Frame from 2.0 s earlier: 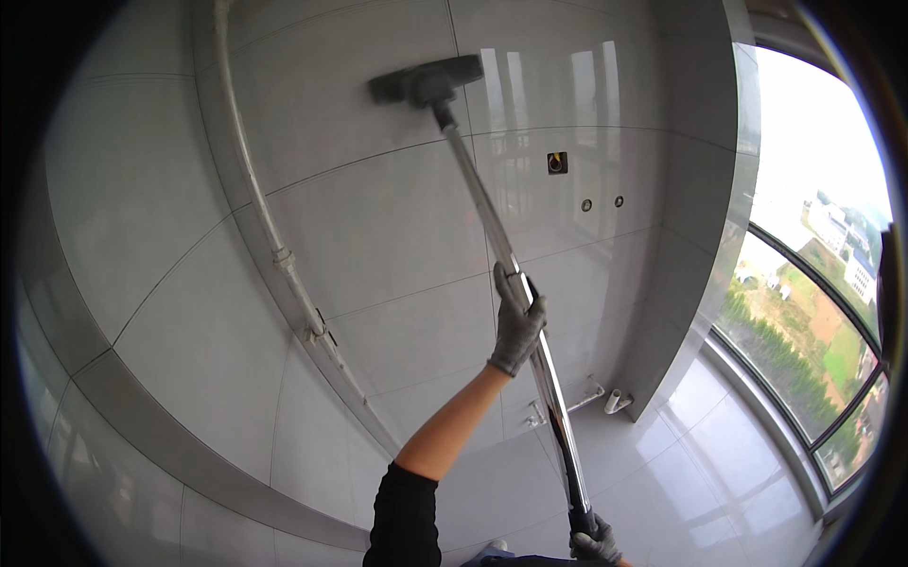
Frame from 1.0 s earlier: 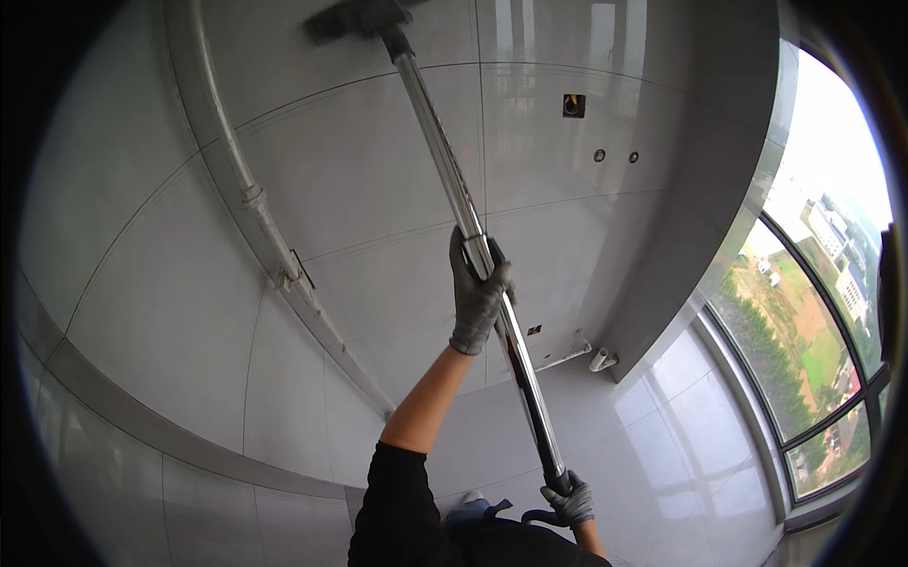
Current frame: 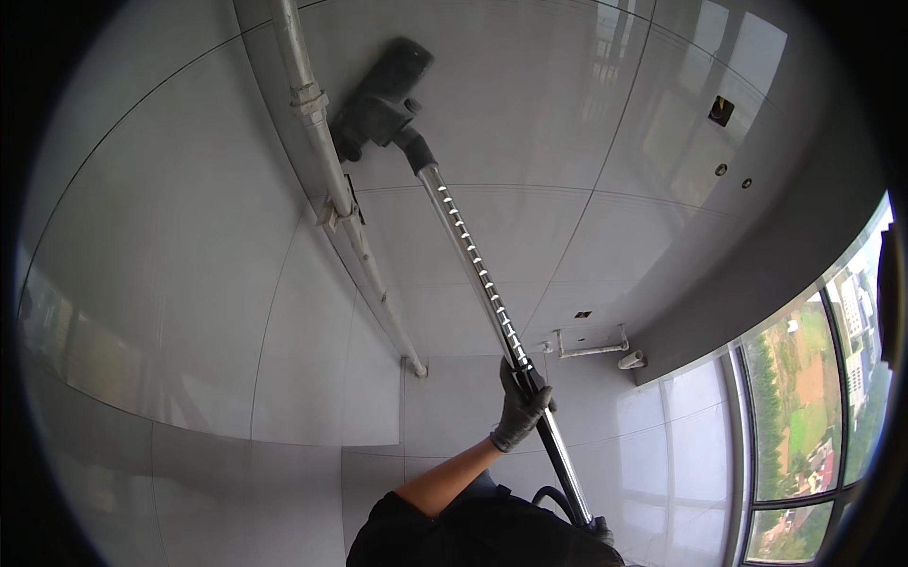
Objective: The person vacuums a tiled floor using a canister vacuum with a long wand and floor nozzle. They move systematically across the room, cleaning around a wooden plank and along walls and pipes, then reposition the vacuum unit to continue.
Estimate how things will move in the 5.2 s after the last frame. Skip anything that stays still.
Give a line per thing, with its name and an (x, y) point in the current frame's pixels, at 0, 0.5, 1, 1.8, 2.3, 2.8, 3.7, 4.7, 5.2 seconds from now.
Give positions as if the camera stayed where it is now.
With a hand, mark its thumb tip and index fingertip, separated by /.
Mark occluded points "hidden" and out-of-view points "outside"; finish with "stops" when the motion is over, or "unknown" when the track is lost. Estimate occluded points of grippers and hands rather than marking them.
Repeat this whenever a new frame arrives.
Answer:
metal vacuum wand with black floor nozzle and hose: (522, 371) (542, 377) (660, 397) (665, 395) (557, 391) (505, 372) (660, 412) (500, 379) (608, 387)
left hand: (551, 387)/(515, 352) (580, 389)/(561, 377) (684, 402)/(669, 395) (685, 398)/(674, 399) (581, 391)/(572, 388) (525, 371)/(519, 375) (680, 402)/(673, 407) (503, 375)/(507, 383) (615, 383)/(615, 389)
right hand: (574, 521)/(589, 523) (617, 516)/(631, 518) (683, 520)/(692, 523) (713, 508)/(720, 510) (666, 490)/(679, 484) (635, 469)/(645, 459) (716, 514)/(727, 511) (618, 444)/(626, 438) (699, 458)/(709, 453)

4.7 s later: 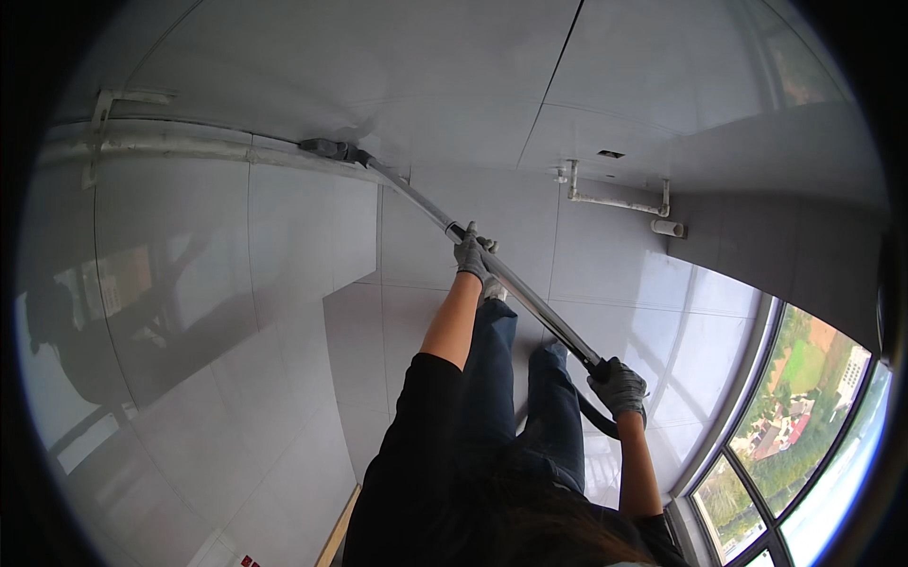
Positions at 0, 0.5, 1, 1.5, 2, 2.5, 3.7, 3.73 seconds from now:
metal vacuum wand with black floor nozzle and hose: (457, 234) (619, 275) (651, 348) (597, 264) (575, 273) (659, 360) hidden hidden
left hand: (471, 222)/(476, 234) (631, 270)/(629, 278) (677, 358)/(669, 364) (609, 264)/(610, 267) (589, 278)/(586, 281) (691, 405)/(680, 394) unknown
right hand: (593, 379)/(608, 373) (682, 434)/(695, 437) (653, 515)/(667, 516) (647, 436)/(663, 436) (604, 445)/(620, 442) (619, 485)/(627, 486) unknown

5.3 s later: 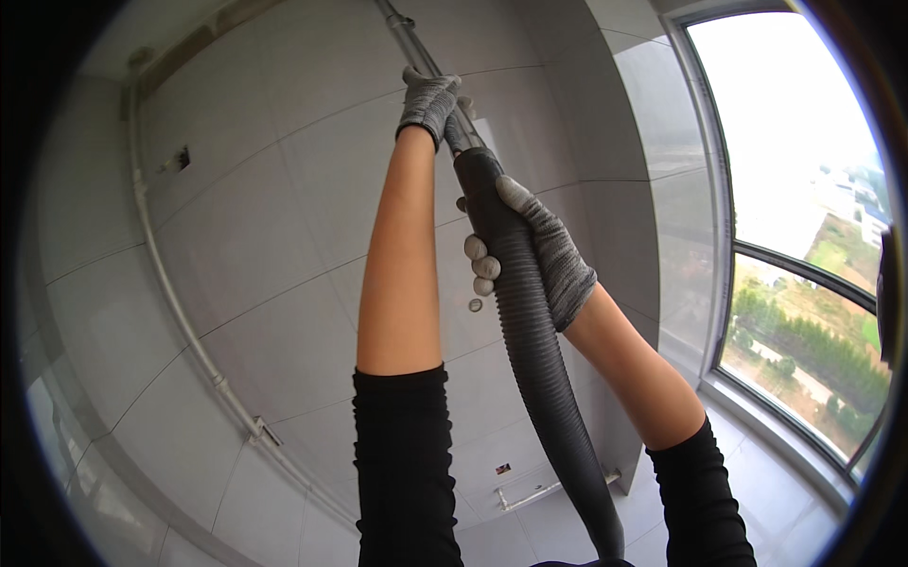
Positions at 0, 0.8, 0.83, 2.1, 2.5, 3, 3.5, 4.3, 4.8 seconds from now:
metal vacuum wand with black floor nozzle and hose: (403, 31) (571, 285) (570, 268) (638, 280) (612, 87) (617, 186) (631, 395) (613, 395) (554, 388)
left hand: (460, 81)/(426, 74) (600, 316)/(560, 296) (596, 297)/(558, 278) (651, 282)/(617, 269) (620, 102)/(591, 86) (634, 192)/(597, 181) (651, 391)/(622, 384) (631, 390)/(609, 385) (576, 373)/(555, 376)
right hand: (513, 188)/(467, 216) (670, 545)/(653, 519) (672, 536)/(656, 504) (739, 492)/(721, 469) (741, 262)/(706, 272) (743, 419)/(711, 404) (693, 550)/(688, 554) (694, 550)/(689, 554) (675, 537)/(679, 531)

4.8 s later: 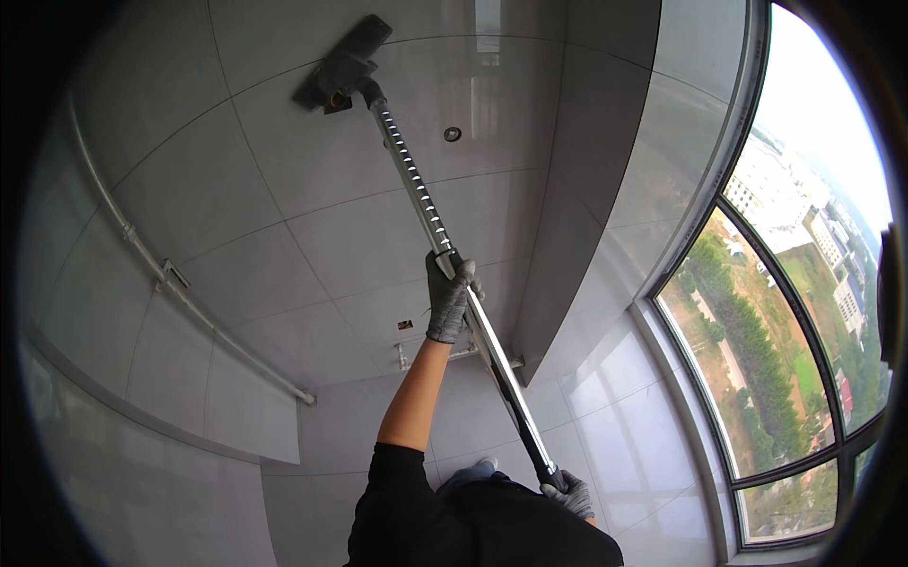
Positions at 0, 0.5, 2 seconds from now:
metal vacuum wand with black floor nozzle and hose: (448, 262) (378, 263) (513, 325)
left hand: (476, 254)/(452, 248) (377, 262)/(381, 254) (540, 319)/(524, 317)
right hand: (540, 483)/(549, 474) (524, 478)/(541, 467) (527, 490)/(523, 488)

